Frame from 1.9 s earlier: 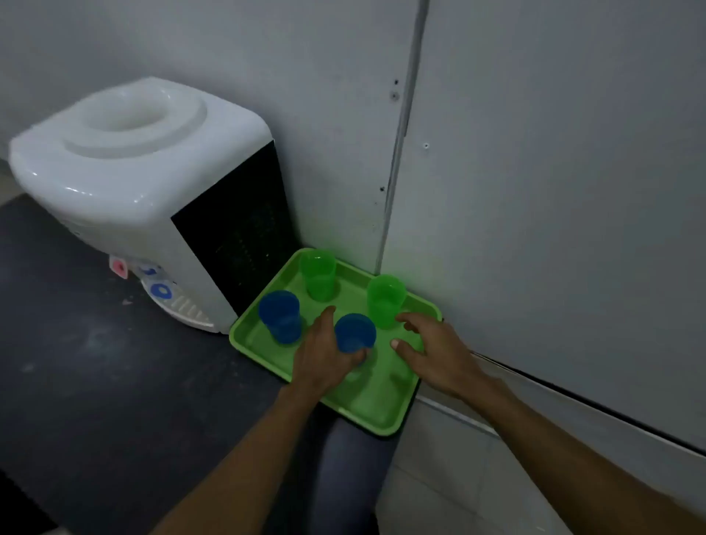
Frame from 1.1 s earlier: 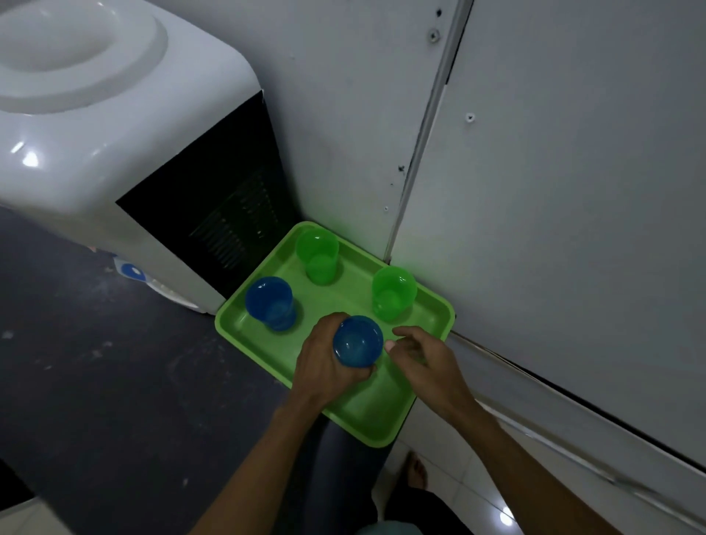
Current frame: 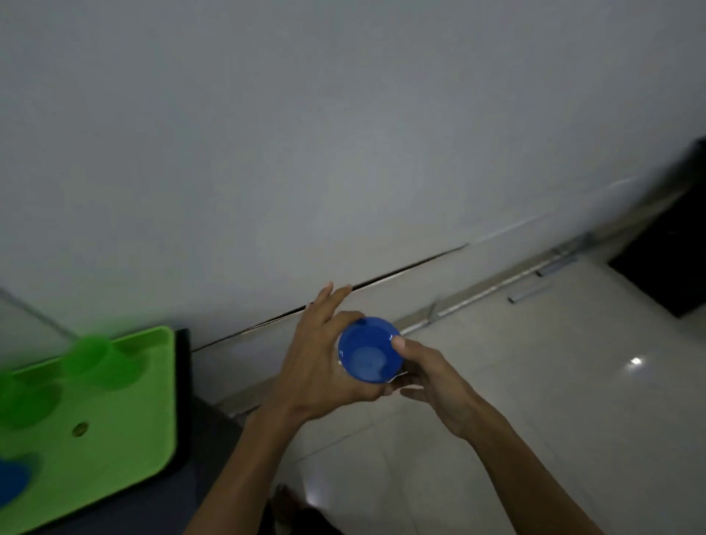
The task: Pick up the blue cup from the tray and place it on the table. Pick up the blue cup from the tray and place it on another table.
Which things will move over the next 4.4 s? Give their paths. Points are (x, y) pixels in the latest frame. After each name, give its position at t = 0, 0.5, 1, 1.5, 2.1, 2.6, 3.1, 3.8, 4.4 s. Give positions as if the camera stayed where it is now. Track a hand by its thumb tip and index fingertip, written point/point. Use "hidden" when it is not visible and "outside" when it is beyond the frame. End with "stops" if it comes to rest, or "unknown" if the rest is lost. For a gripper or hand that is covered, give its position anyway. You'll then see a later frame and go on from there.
blue plastic cup: (370, 351) outside outside hidden hidden outside outside outside outside
left hand: (393, 390)/(371, 317) outside outside unknown
right hand: (393, 340)/(376, 352) outside outside unknown

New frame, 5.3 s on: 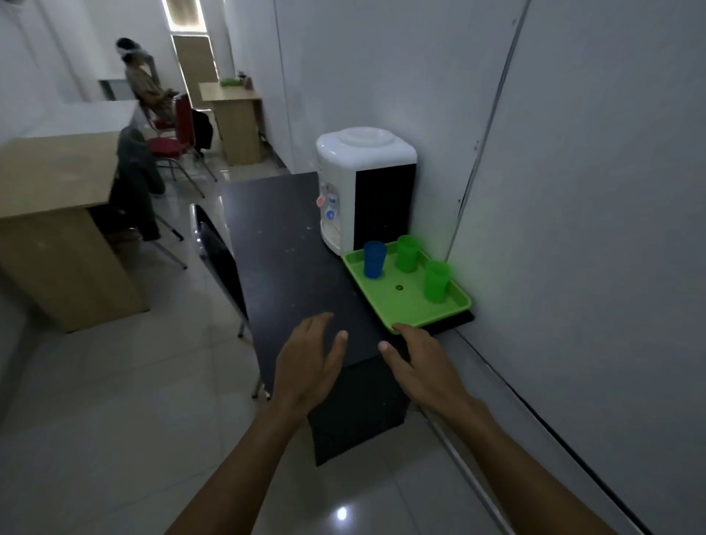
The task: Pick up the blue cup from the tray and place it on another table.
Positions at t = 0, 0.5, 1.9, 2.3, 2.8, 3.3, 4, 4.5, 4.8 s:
blue plastic cup: (374, 259) (374, 259) (376, 262) (388, 244) (430, 264) (633, 437) hidden hidden hidden
left hand: (343, 331)/(331, 315) (358, 280)/(347, 263) (355, 236)/(352, 235) (372, 218)/(374, 230) (408, 224)/(415, 257) (636, 374)/(633, 416) unknown
right hand: (384, 342)/(395, 322) (384, 284)/(399, 268) (366, 254)/(379, 241) (372, 232)/(391, 219) (394, 236)/(433, 233) (584, 392)/(688, 410) unknown

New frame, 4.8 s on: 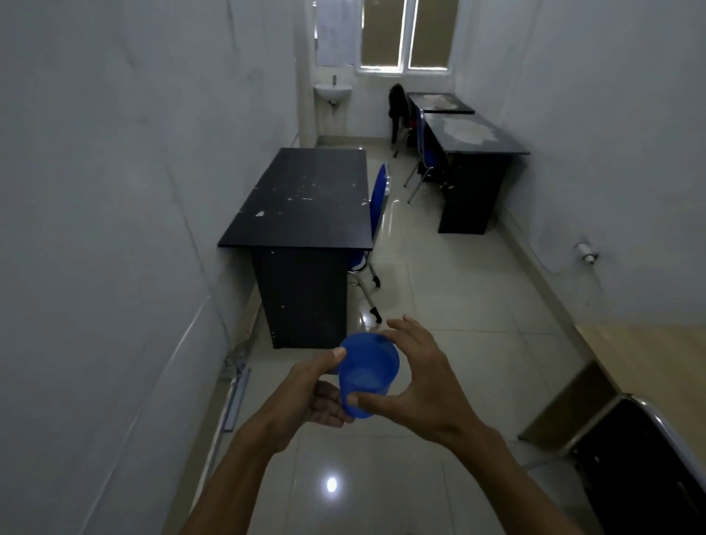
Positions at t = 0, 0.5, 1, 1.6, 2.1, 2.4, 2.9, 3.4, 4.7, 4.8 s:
blue plastic cup: (367, 371) (424, 239) (441, 189) (450, 152) (446, 133) (431, 127) (399, 117) (367, 116) (339, 152) (338, 153)
left hand: (342, 353)/(355, 370) (413, 222)/(422, 244) (433, 175)/(435, 194) (445, 140)/(444, 159) (442, 123)/(440, 140) (427, 119)/(426, 134) (394, 113)/(394, 125) (362, 116)/(363, 125) (336, 154)/(336, 159) (336, 155)/(336, 160)
right hand: (349, 401)/(371, 330) (418, 245)/(428, 214) (436, 187)/(445, 170) (446, 147)/(453, 137) (445, 130)/(446, 121) (431, 124)/(430, 117) (400, 117)/(397, 107) (371, 117)/(360, 114) (345, 154)/(332, 155) (344, 155)/(332, 155)

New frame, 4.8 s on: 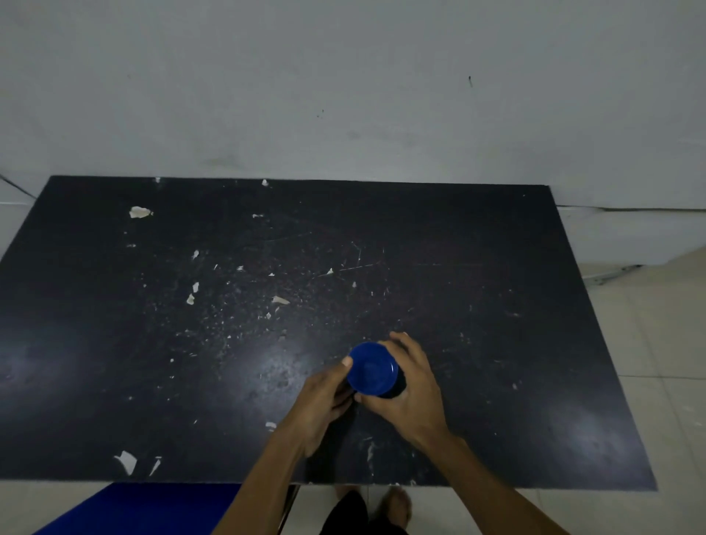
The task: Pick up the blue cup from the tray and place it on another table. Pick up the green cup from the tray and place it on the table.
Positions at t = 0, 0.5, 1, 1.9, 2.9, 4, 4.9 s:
blue plastic cup: (372, 370) (375, 368) (358, 379) stops
left hand: (352, 360)/(364, 361) (351, 356)/(366, 359) (248, 397)/(243, 369) unknown
right hand: (354, 395)/(373, 344) (355, 401)/(378, 341) (324, 434)/(353, 326) outside outside outside outside

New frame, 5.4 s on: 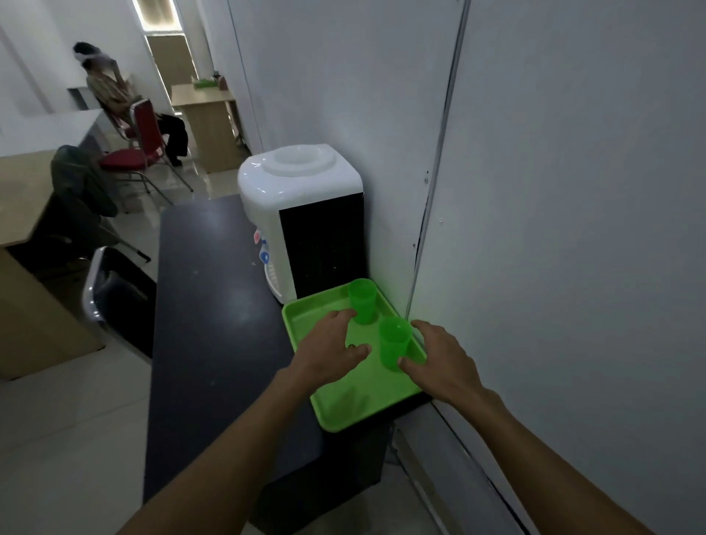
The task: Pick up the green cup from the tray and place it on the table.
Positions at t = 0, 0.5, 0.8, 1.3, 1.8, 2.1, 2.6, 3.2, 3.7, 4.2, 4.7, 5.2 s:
green plastic cup: (394, 342) (394, 342) (397, 340) (395, 339) (418, 352) (475, 409) outside hidden hidden hidden hidden hidden
left hand: (371, 346)/(352, 308) (394, 350)/(377, 310) (405, 352)/(389, 319) (401, 352)/(390, 324) (416, 373)/(425, 329) (466, 444)/(489, 387) unknown
right hand: (399, 359)/(414, 320) (403, 349)/(412, 327) (408, 340)/(415, 323) (417, 341)/(421, 326) (437, 343)/(424, 350) (495, 419)/(468, 411) unknown

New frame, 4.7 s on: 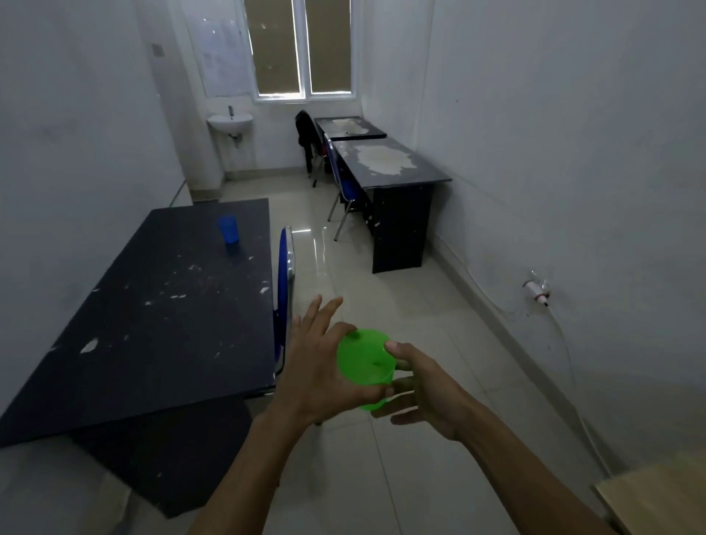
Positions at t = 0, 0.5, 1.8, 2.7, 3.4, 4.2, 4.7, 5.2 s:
green plastic cup: (366, 361) (369, 235) (345, 147) (325, 129) (345, 128) (369, 143) stops
left hand: (390, 389)/(362, 329) (381, 244)/(366, 224) (351, 149)/(343, 143) (328, 132)/(326, 126) (344, 131)/(348, 128) (367, 146)/(372, 146) stops
right hand: (388, 348)/(372, 367) (382, 228)/(372, 251) (351, 144)/(347, 160) (330, 128)/(328, 139) (348, 127)/(346, 136) (373, 144)/(371, 148) (376, 146)/(375, 150) (379, 143)/(380, 150)

